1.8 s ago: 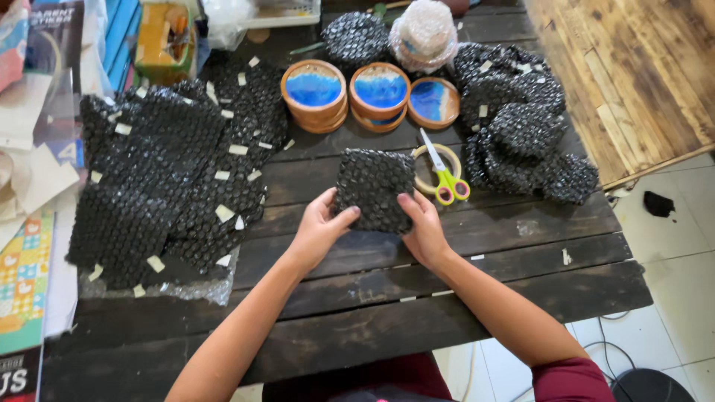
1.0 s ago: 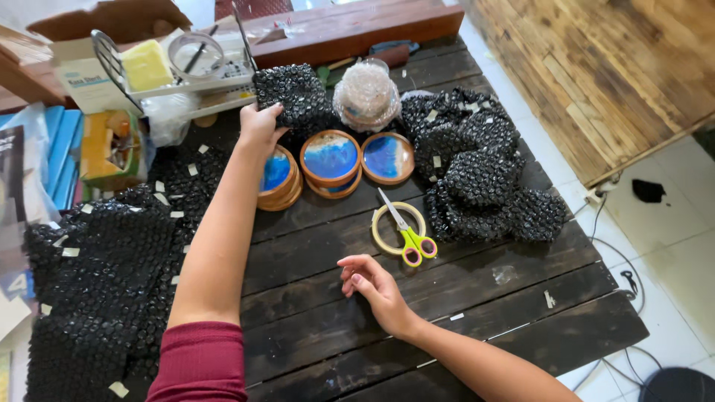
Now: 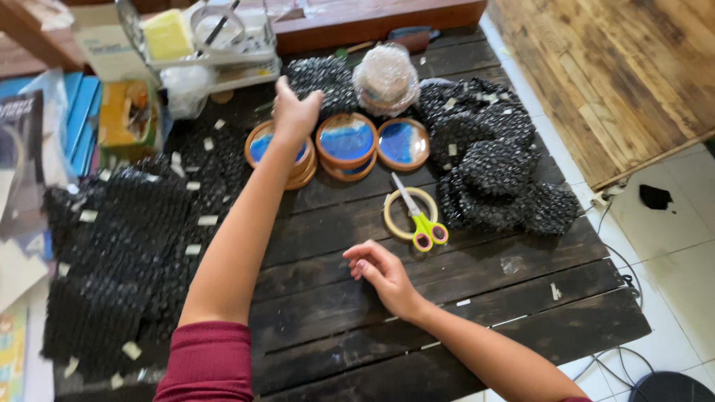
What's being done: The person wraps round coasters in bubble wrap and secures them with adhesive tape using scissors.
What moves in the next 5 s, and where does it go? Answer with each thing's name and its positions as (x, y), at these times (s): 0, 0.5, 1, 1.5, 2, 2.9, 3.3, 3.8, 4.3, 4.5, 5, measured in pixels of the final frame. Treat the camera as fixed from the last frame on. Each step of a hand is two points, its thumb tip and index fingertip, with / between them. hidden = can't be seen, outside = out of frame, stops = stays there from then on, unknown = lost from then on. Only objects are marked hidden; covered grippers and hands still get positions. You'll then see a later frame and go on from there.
black bubble wrap strip: (114, 268) (114, 268) (114, 268) (108, 248) (192, 238) (224, 254) (284, 229) (293, 263) (308, 272) (291, 309) (311, 271)
large black bubble wrap sheet: (153, 288) (153, 288) (153, 288) (71, 323) (82, 280) (122, 252) (100, 273) (105, 271) (112, 266) (121, 270) (121, 270)
left hand: (321, 92)/(286, 81) (258, 225)/(265, 210) (169, 248)/(161, 231) (164, 265)/(185, 265) (235, 276)/(232, 271) (137, 278)/(124, 271) (72, 294)/(56, 288) (144, 288)/(67, 277) (97, 288)/(11, 306) (193, 276)/(167, 276) (316, 315)/(325, 292)
right hand: (361, 259)/(347, 254) (357, 258)/(343, 250) (354, 263)/(341, 255) (349, 268)/(339, 259) (257, 237)/(242, 244) (255, 229)/(253, 226) (321, 193)/(317, 185) (310, 318)/(299, 306) (319, 321)/(291, 312) (300, 362)/(282, 313) (373, 238)/(373, 223)

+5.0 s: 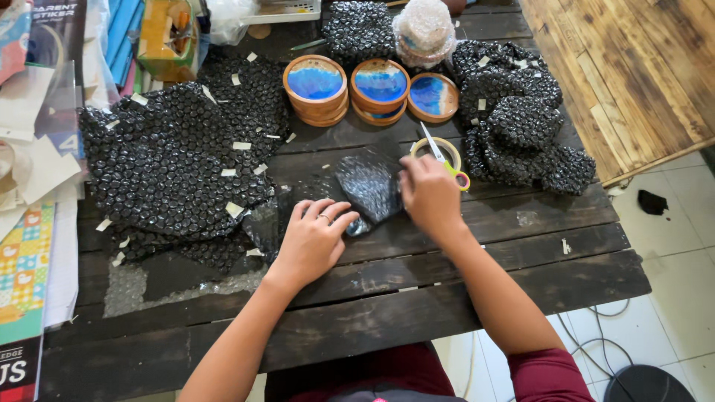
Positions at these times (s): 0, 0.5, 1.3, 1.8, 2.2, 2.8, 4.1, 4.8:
black bubble wrap strip: (341, 199) (361, 214) (357, 197) (346, 207) stops
round wooden coaster with blue resin: (380, 83) (380, 83) (380, 83) (380, 83) (380, 83) (376, 84) (374, 203) (373, 203)
yellow-green scissors: (442, 160) (435, 153) (448, 144) (423, 143) (424, 159) stops
roll of adhesive tape: (435, 157) (429, 159) (456, 112) (422, 146) stops
left hand: (342, 238)/(354, 217) (347, 231)/(358, 231) (380, 254)/(368, 219) (385, 262)/(373, 232) (382, 260)/(371, 232) (380, 257)/(370, 231) (344, 231)/(333, 202) (349, 229)/(334, 204)
right hand: (401, 176)/(403, 161) (409, 174)/(423, 169) (437, 144)/(442, 143) (422, 166)/(427, 164) (416, 119)/(414, 112) (394, 111)/(398, 101) (383, 183)/(380, 168) (383, 187)/(383, 175)

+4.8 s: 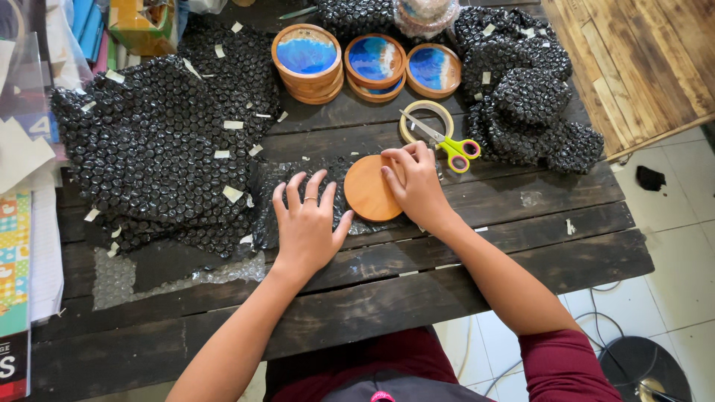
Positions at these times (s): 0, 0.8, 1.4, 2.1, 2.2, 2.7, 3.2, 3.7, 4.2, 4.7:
black bubble wrap strip: (344, 198) (344, 198) (347, 200) (349, 198) (348, 197) (349, 197) (341, 199) (362, 185) (365, 187) (362, 192)
left hand: (349, 213)/(333, 187) (367, 222)/(351, 181) (359, 223)/(344, 182) (366, 221)/(349, 179) (366, 223)/(349, 180) (365, 224)/(348, 182) (366, 223)/(350, 181) (366, 224)/(356, 177) (366, 223)/(357, 187) (364, 228)/(339, 173)
right hand: (385, 168)/(384, 155) (383, 165)/(386, 152) (428, 169)/(441, 168) (434, 171)/(440, 155) (434, 169)/(439, 153) (446, 159)/(449, 147) (390, 174)/(397, 155) (382, 184)/(373, 172) (381, 181)/(369, 175) (386, 190)/(359, 188)

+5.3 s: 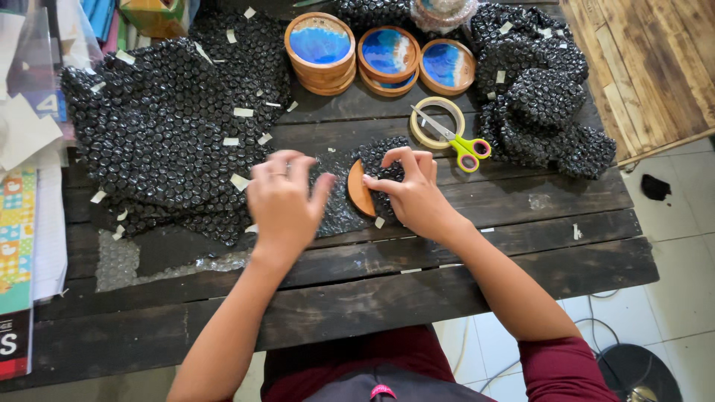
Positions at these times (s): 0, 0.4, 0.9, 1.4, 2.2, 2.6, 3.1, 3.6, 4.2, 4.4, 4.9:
black bubble wrap strip: (344, 192) (339, 190) (359, 187) (350, 192) stops
yellow-green scissors: (456, 141) (456, 141) (456, 141) (456, 141) (456, 141) (456, 141) (456, 141) (461, 128) (467, 134) (466, 133) (479, 132)
left hand: (334, 183)/(313, 160) (295, 193)/(286, 159) (343, 181)/(324, 165) (365, 193)/(350, 181) (358, 198)/(359, 184) (378, 180)/(380, 166) (387, 127)/(405, 121) (397, 134)/(407, 125) (425, 135)/(416, 123) (422, 133)/(414, 126) (414, 129)/(410, 130)
right hand: (391, 186)/(369, 186) (395, 188)/(365, 183) (376, 198)/(354, 188) (393, 195)/(379, 177) (380, 183)/(397, 165) (379, 185)/(392, 162) (431, 158)/(425, 144) (444, 151)/(451, 131) (431, 141)/(436, 138) (429, 143)/(435, 139) (443, 142)/(450, 137)

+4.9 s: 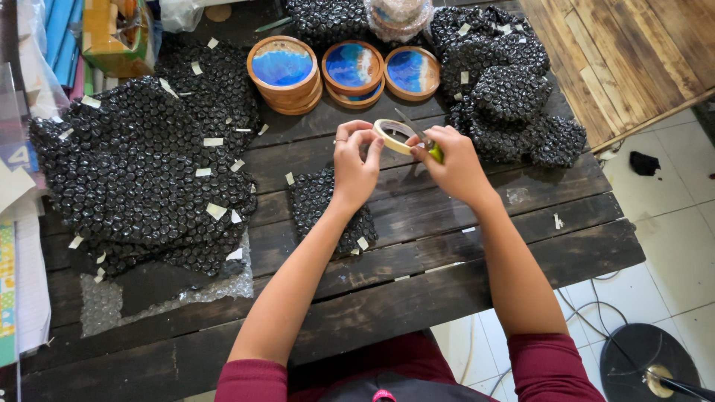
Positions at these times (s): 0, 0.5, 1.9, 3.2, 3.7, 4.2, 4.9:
yellow-green scissors: (428, 143) (453, 136) (391, 175) (382, 159) (442, 124) (420, 142) (406, 144)
roll of adhesive tape: (397, 136) (408, 145) (379, 108) (403, 119) (398, 137) stops
small piece of tape: hidden hidden hidden hidden (391, 139) (404, 147) (407, 146)
left hand: (382, 141)/(379, 142) (379, 137)/(381, 143) (339, 125)/(342, 127) (355, 128)/(357, 128) (388, 144)/(386, 147) (400, 152)/(397, 150) (399, 149)/(398, 146)
right hand: (409, 151)/(416, 145) (435, 148)/(435, 146) (391, 204)/(390, 192) (376, 177)/(376, 175) (421, 151)/(439, 133) (428, 167)/(435, 158) (417, 172)/(418, 166)

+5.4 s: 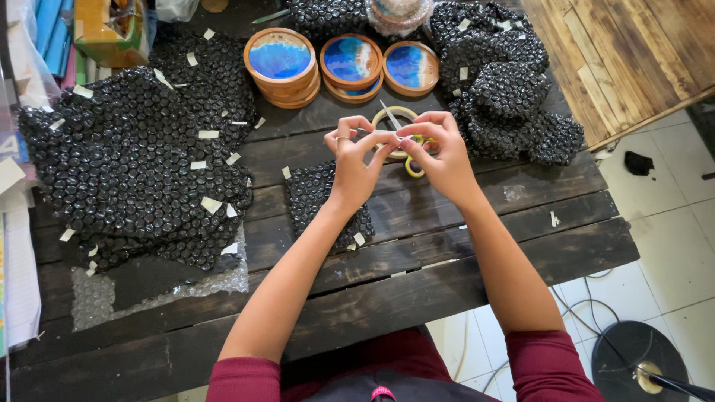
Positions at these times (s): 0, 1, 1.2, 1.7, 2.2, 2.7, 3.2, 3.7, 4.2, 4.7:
black bubble wrap strip: (325, 205) (325, 205) (325, 205) (325, 205) (330, 214) (336, 213) (334, 219) stops
small piece of tape: (399, 138) (408, 146) (404, 144) (397, 145) (394, 149) (383, 158) (351, 202) (348, 205) (355, 188) (348, 190)
left hand: (396, 145)/(395, 145) (410, 155)/(402, 153) (403, 148)/(391, 153) (390, 141)/(388, 131) (346, 194)/(371, 178) (339, 203)/(330, 178) (317, 185)/(306, 174) (302, 180)/(288, 164) (319, 190)/(322, 184) (326, 197)/(323, 190)
right hand: (403, 141)/(401, 130) (412, 141)/(410, 135) (410, 142)/(407, 137) (402, 144)/(409, 140) (396, 148)/(400, 147) (385, 155)/(386, 157) (350, 200)/(353, 201) (347, 201)/(351, 203) (358, 187)/(359, 189) (353, 186)/(356, 186)

